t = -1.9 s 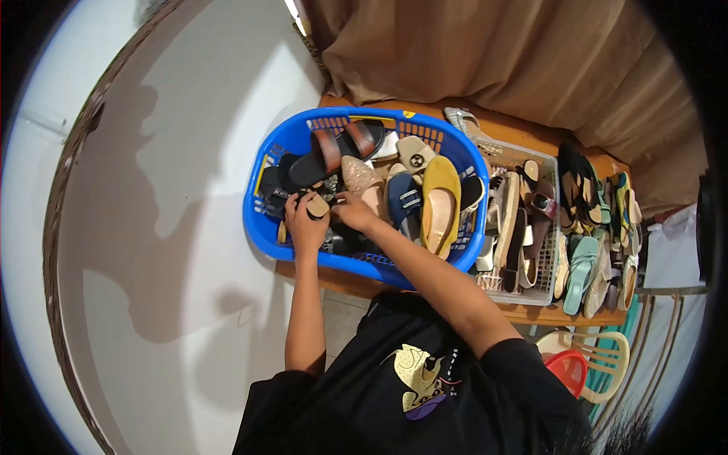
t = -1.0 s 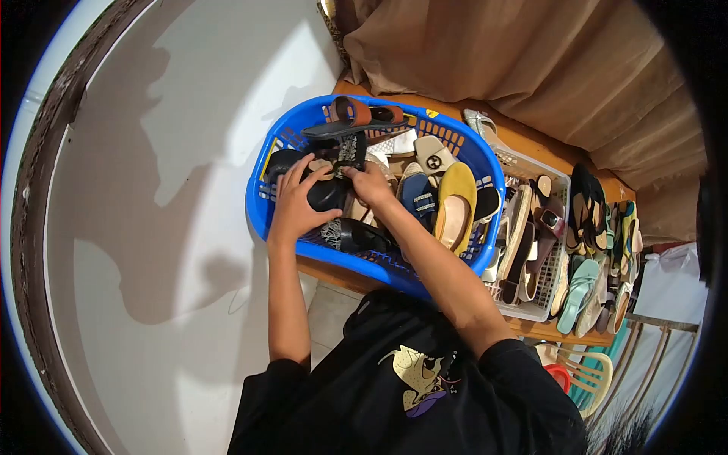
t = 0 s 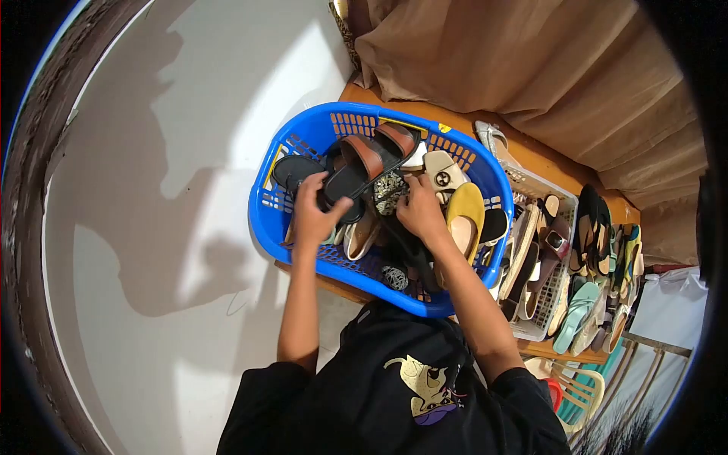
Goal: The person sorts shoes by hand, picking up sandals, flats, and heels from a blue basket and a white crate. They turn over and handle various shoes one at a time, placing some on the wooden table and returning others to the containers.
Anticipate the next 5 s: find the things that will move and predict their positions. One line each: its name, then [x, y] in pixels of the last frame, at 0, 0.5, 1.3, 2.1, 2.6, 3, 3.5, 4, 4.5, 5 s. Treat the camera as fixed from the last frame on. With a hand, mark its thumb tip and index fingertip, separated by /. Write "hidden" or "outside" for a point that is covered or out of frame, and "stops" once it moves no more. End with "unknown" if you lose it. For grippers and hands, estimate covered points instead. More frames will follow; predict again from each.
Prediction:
black slide with brown straps: [367, 163] [390, 171] [349, 142] stops
mustard yellow flat: [464, 222] [464, 222] [440, 227] [384, 229] [313, 224] [313, 223] [290, 206] stops
black flat with jeweled toe: [394, 205] [398, 209] [405, 215] [350, 232] [307, 166] stops
beige mule with pink insole: hidden hidden hidden [412, 177] [377, 192] [384, 192] [392, 192] [367, 189] [351, 188] [348, 191]
geometric patterned flat: hidden hidden hidden hidden [440, 189] [440, 189] [426, 210] [428, 227] [428, 227] [477, 210]
beige embroidered mule: [381, 188] [381, 188] [381, 188] [381, 188] [381, 188] [381, 188] [381, 188] [381, 188] [380, 182] [462, 172]
navy blue shoe: hidden hidden hidden [418, 206] [336, 177] [350, 213] [350, 213] hidden hidden hidden
left hand: [349, 200]/[328, 177] [390, 216]/[378, 200] [413, 231]/[396, 222] [340, 218]/[358, 199] [305, 174]/[304, 165] [315, 196]/[290, 187] [405, 242]/[392, 204] [382, 218]/[354, 190] [346, 236]/[331, 205] [344, 240]/[323, 205]
right hand: [403, 198]/[407, 178] [406, 207]/[416, 179] [431, 247]/[457, 211] [380, 282]/[423, 218] [320, 230]/[337, 201] [422, 214]/[432, 202] [431, 227]/[448, 204] [402, 254]/[399, 226] [386, 214]/[383, 178] [441, 208]/[461, 161]

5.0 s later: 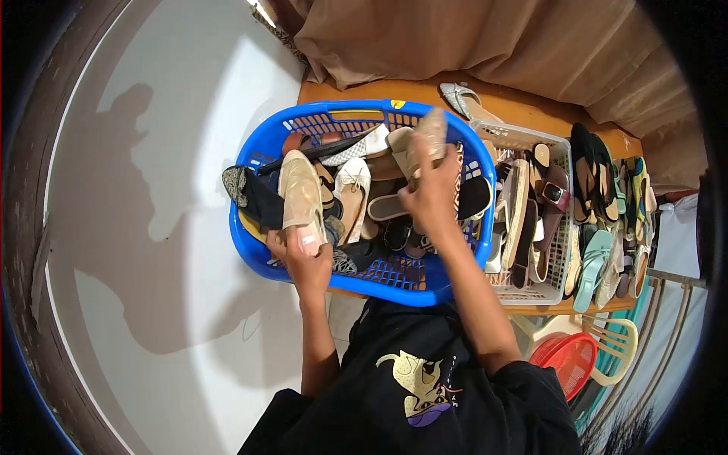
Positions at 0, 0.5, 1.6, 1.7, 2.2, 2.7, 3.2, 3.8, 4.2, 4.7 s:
beige mule with pink insole: [301, 202] [329, 214] stops
geometric patterned flat: [454, 182] [444, 209] [438, 209] stops
beige embroidered mule: [428, 146] [431, 143] [423, 169] stops
white ballet flat with bow: [384, 171] [384, 171] [376, 175] [366, 173] [355, 204] [346, 203] [319, 212] [487, 235] [514, 239] [514, 246]
white ballet flat with bow: [351, 199] [351, 199] [338, 178] [319, 178] [327, 167] [336, 174] [345, 180] [539, 247] [563, 256] [554, 255]
left hand: [320, 247]/[290, 219] [372, 217]/[363, 199] [366, 214]/[352, 203] [355, 208]/[338, 201] [322, 217]/[346, 194] [356, 230]/[347, 214] [317, 241]/[318, 223] [477, 276]/[470, 225] [501, 262]/[502, 236] [505, 261]/[499, 238]
right hand: [411, 190]/[417, 136] [412, 191]/[411, 180] [392, 187]/[386, 180] [392, 182]/[387, 175] [386, 233]/[371, 221] [371, 218]/[366, 211] [366, 202]/[366, 190] [523, 266]/[530, 236] [557, 273]/[557, 248] [534, 284]/[545, 243]

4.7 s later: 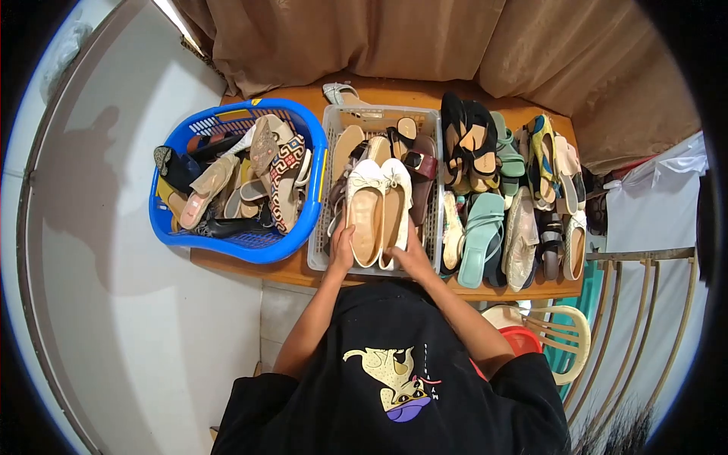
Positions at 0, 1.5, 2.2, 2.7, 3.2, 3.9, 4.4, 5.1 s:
white ballet flat with bow: [365, 213] [372, 212] [367, 226] [380, 229] [386, 263] [442, 245] [510, 231] [527, 143]
white ballet flat with bow: [395, 212] [406, 220] [400, 221] [412, 245] [414, 249] [474, 212] [525, 168] [548, 156]
left hand: [351, 226]/[351, 207] [357, 238]/[351, 206] [357, 222]/[376, 225] [366, 218]/[396, 226] [383, 280]/[405, 258] [453, 272]/[462, 252] [526, 177]/[513, 141] [528, 87]/[521, 96]
right hand: [389, 249]/[403, 209] [413, 253]/[421, 223] [414, 254]/[417, 222] [420, 218]/[415, 220] [421, 226]/[445, 218] [436, 290]/[480, 262] [506, 269]/[523, 241] [524, 189]/[549, 164]

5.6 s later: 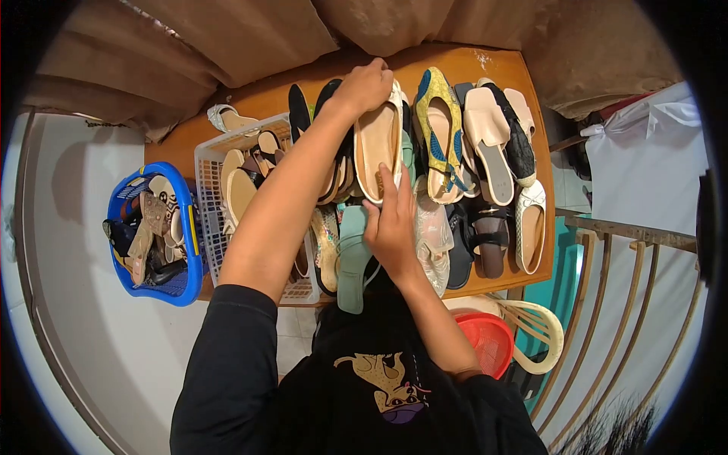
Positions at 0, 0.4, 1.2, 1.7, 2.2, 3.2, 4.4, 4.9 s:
white ballet flat with bow: [400, 125] [400, 126] [368, 203] hidden hidden hidden hidden hidden
beige espadrille with tan sole: [240, 196] [240, 196] [240, 196] [227, 237] [235, 217] [242, 218] [252, 213] [252, 213]
left hand: [385, 71]/[382, 74] [386, 79]/[378, 75] [260, 276]/[261, 270] [246, 276]/[234, 262] [242, 272]/[238, 267] [237, 299]/[234, 292] [164, 225]/[174, 221] [162, 223]/[172, 224]
right hand: [369, 202]/[384, 166] [371, 204]/[379, 164] [316, 271]/[298, 250] [259, 287]/[242, 267] [257, 265]/[256, 255] [255, 272]/[247, 260] [186, 234]/[189, 229] [182, 224]/[187, 221]

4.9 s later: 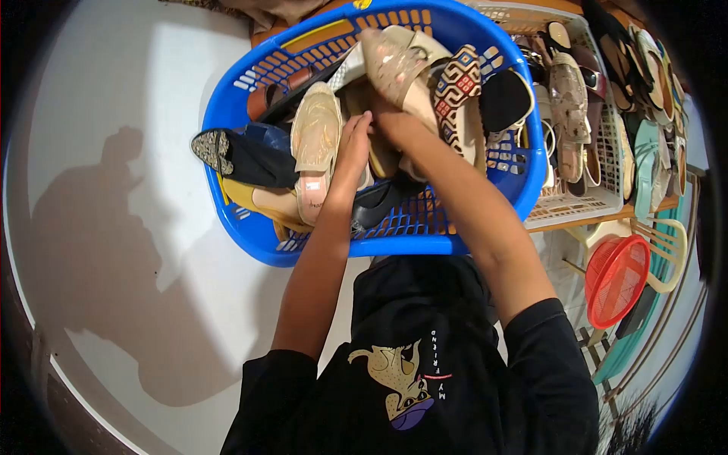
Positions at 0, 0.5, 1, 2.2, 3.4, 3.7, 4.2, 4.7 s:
yellow slingback flat: [380, 154] [374, 135] [369, 131] [562, 127] [578, 147] [568, 160] [579, 157] [565, 131]
yellow slingback flat: hidden [385, 114] [386, 105] [613, 147] [615, 160] [617, 171] [626, 174] [643, 158]
left hand: [367, 111]/[375, 118] [376, 117]/[359, 117] [358, 108]/[342, 103] [582, 159]/[569, 103] [622, 188]/[605, 111] [605, 128]/[603, 106] [613, 127]/[625, 121] [586, 79]/[613, 72]
right hand: [377, 124]/[378, 122] [373, 121]/[373, 114] [390, 122]/[366, 90] [620, 149]/[619, 118] [621, 182]/[616, 145] [623, 201]/[620, 163] [627, 189]/[634, 153] [647, 236]/[670, 191]

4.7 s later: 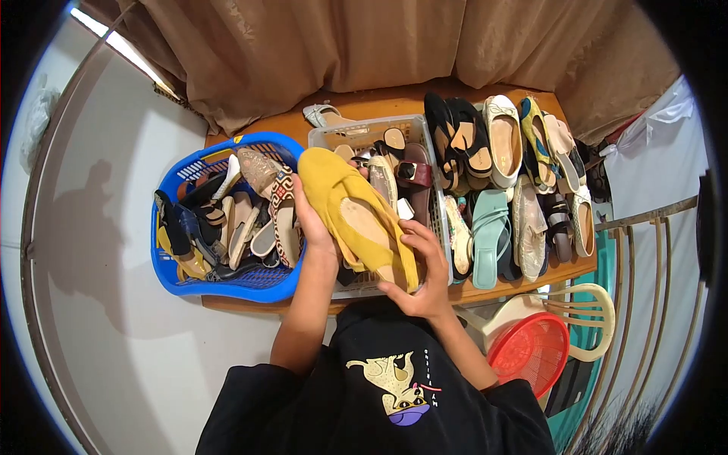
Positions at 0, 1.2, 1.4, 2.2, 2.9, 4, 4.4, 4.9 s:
yellow slingback flat: [324, 216] [439, 244] [473, 251] [530, 239] [566, 235] [543, 227] [544, 234] [544, 234]
yellow slingback flat: [358, 217] [444, 241] [477, 247] [529, 237] [560, 238] [537, 229] [552, 222] [551, 231]
left hand: [291, 177]/[342, 160] [445, 237]/[429, 216] [478, 244]/[468, 217] [527, 250]/[519, 225] [566, 255]/[567, 236] [542, 252]/[546, 231] [556, 246]/[560, 232] [511, 269]/[505, 252]
right hand: [380, 283]/[402, 237] [441, 306]/[456, 262] [472, 304]/[490, 266] [530, 282]/[542, 259] [567, 275]/[574, 256] [537, 272]/[545, 243] [559, 264]/[561, 240] [531, 264]/[531, 245]

